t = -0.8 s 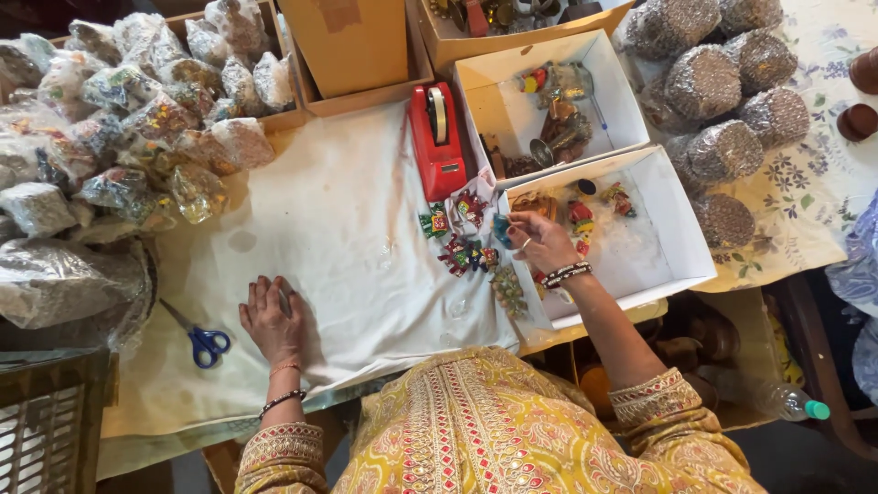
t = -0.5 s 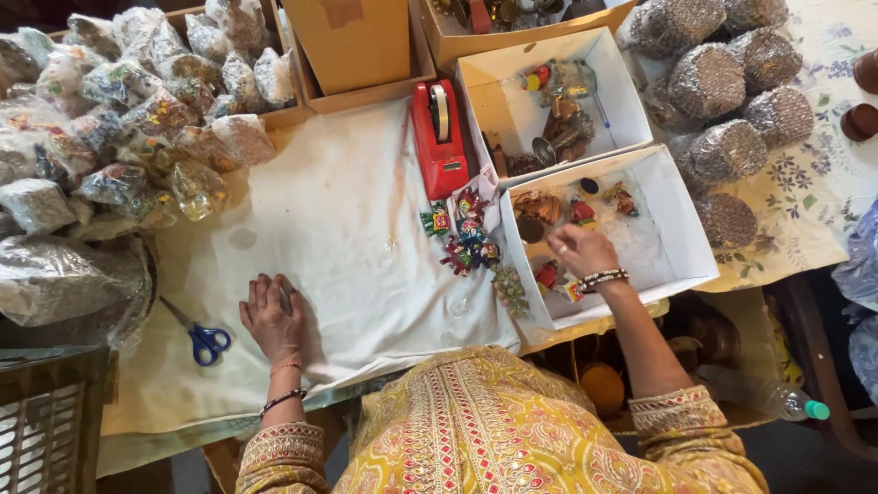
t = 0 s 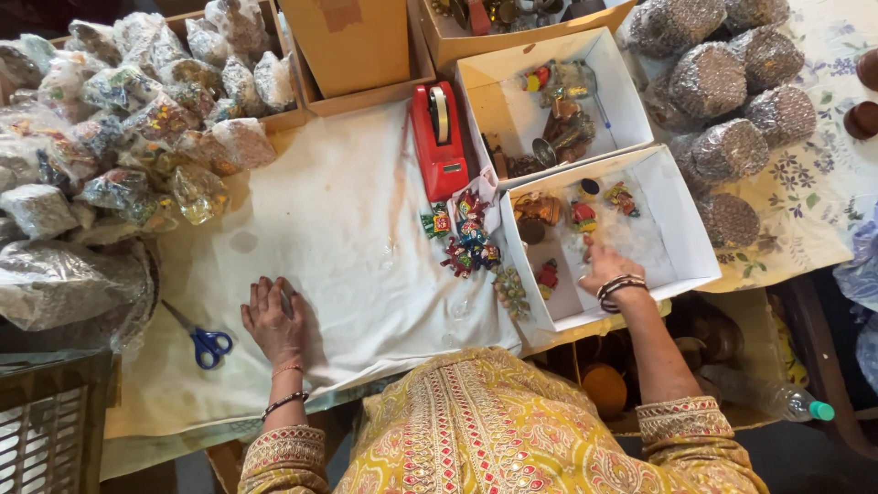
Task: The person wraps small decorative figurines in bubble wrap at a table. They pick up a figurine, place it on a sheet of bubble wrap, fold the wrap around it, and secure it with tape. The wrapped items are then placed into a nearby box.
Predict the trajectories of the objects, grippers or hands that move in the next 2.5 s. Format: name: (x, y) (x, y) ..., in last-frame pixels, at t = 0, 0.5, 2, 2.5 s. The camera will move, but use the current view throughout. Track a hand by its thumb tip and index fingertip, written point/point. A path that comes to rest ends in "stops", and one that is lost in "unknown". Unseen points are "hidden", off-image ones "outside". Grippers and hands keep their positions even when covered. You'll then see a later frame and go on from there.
small white and red figurine: (586, 248) (588, 233) (459, 236) (459, 236)
right hand: (583, 280)/(590, 252) (577, 251)/(607, 229) (569, 182)/(569, 179) (581, 223)/(586, 206)

